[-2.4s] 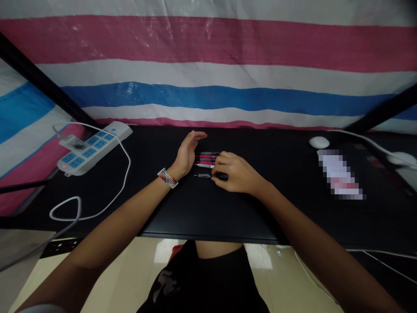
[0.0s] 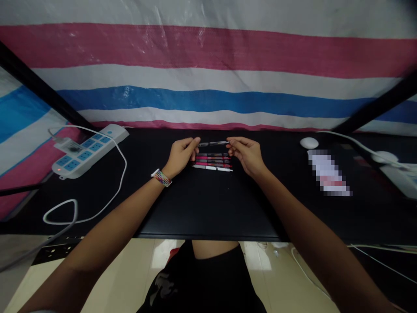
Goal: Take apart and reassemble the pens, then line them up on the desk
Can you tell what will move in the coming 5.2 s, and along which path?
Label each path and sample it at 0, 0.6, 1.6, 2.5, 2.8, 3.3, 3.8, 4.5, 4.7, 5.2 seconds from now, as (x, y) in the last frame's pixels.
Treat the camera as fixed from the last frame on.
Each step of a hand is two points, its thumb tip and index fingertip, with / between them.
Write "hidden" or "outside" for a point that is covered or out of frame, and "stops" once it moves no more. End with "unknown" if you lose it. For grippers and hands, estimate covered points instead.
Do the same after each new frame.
left hand: (202, 138)/(199, 148) (194, 136)/(192, 133) (198, 138)/(198, 136) (197, 137)/(198, 147) (200, 141)/(200, 146) (201, 141)/(201, 143) (202, 143)/(202, 140) stops
right hand: (228, 140)/(227, 140) (235, 136)/(234, 136) (228, 141)/(227, 140) (226, 141)/(226, 139) (229, 140)/(228, 142) (227, 139)/(227, 139) (235, 135)/(225, 134) (237, 138)/(228, 135) stops

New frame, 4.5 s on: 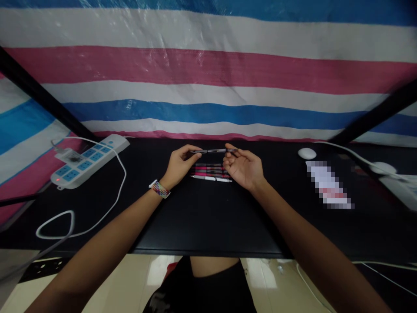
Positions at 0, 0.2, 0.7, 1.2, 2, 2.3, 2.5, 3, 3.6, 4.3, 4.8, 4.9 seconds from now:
clear pen with black grip: (212, 151) (212, 153) (214, 153) (213, 152) (213, 158) (212, 161) stops
left hand: (202, 154)/(202, 151) (202, 155)/(202, 152) (203, 155)/(203, 153) (203, 155)/(203, 153) (200, 157)/(202, 155) (199, 160)/(202, 160) (200, 162)/(203, 161) (198, 161)/(204, 160) (193, 148)/(198, 145) (195, 150)/(202, 151) stops
right hand: (235, 150)/(227, 146) (234, 151)/(229, 148) (235, 151)/(231, 148) (234, 152)/(231, 148) (224, 160)/(218, 157) (225, 161)/(219, 162) (225, 162)/(220, 163) (226, 162)/(221, 163) (228, 154)/(225, 150) (223, 154)/(218, 154) (217, 161)/(213, 165) (216, 165)/(211, 170)

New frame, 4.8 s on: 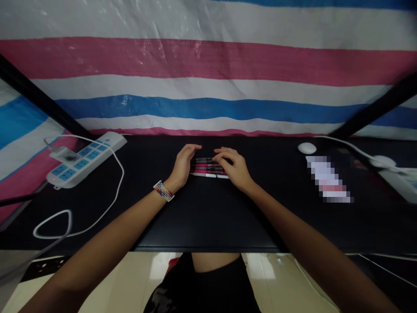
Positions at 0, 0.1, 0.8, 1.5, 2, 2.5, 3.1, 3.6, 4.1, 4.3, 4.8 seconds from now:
white pen: (211, 175) (211, 175) (207, 180) (213, 162) (212, 150) (211, 148) (212, 148) (213, 145) (213, 148) stops
left hand: (194, 145)/(200, 148) (193, 145)/(199, 148) (192, 145)/(199, 147) (211, 157)/(209, 159) (198, 149)/(197, 158) (202, 148)/(199, 147) (202, 148)/(198, 145) (194, 142)/(193, 148) (198, 148)/(196, 148) (195, 143)/(190, 161) (199, 153)/(195, 138)
right hand: (217, 157)/(213, 161) (215, 161)/(211, 166) (207, 178)/(203, 182) (212, 164)/(211, 166) (224, 151)/(222, 147) (224, 150)/(221, 146) (225, 149)/(223, 146) (230, 146)/(228, 144) (227, 148)/(226, 146) (222, 151)/(221, 148) (224, 150)/(222, 147)

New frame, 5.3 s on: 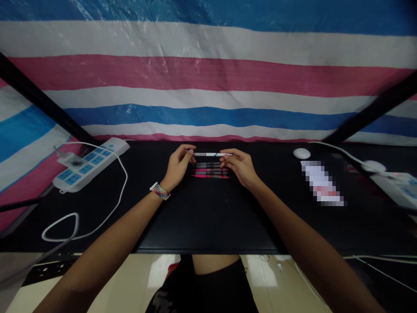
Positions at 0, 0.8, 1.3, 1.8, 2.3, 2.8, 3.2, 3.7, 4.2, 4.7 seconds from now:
left hand: (193, 150)/(196, 149) (201, 155)/(199, 154) stops
right hand: (223, 155)/(221, 152) (229, 151)/(221, 149) (230, 149)/(219, 148) (232, 148)/(222, 148) (229, 151)/(221, 148) (230, 148)/(219, 146) (232, 146)/(220, 146) stops

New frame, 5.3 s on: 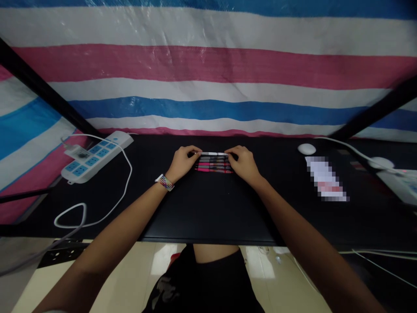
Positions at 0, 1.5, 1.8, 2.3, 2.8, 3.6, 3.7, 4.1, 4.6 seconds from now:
white pen: (213, 154) (214, 163) stops
pink pen: (213, 170) (213, 170) (213, 170) (213, 170) (213, 170) (208, 179) (207, 180) (208, 181) (209, 184)
right hand: (229, 155)/(222, 154) (228, 149)/(224, 142) (228, 154)/(223, 147) (228, 157)/(222, 154) (223, 162)/(216, 161) (212, 171)/(210, 176) (209, 175)/(208, 181) (206, 178)/(206, 185) (207, 183)/(208, 187)

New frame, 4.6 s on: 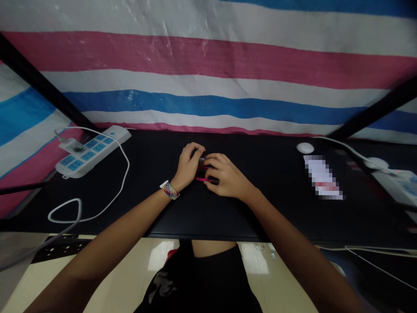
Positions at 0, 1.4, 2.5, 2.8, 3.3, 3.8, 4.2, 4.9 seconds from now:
pink pen: (208, 180) (212, 146) (213, 144) stops
left hand: (201, 147)/(204, 152) (199, 141)/(199, 149) (199, 136)/(196, 146) (201, 139)/(197, 144) (198, 141)/(195, 139) (194, 138)/(194, 136) (200, 139)/(197, 147) (200, 147)/(202, 133)
right hand: (206, 179)/(206, 183) (222, 146)/(223, 144) (226, 143)/(225, 142) (226, 142)/(226, 141) (229, 140)/(229, 139) (235, 140)/(235, 137) (228, 144)/(228, 141) (226, 144)/(226, 141)

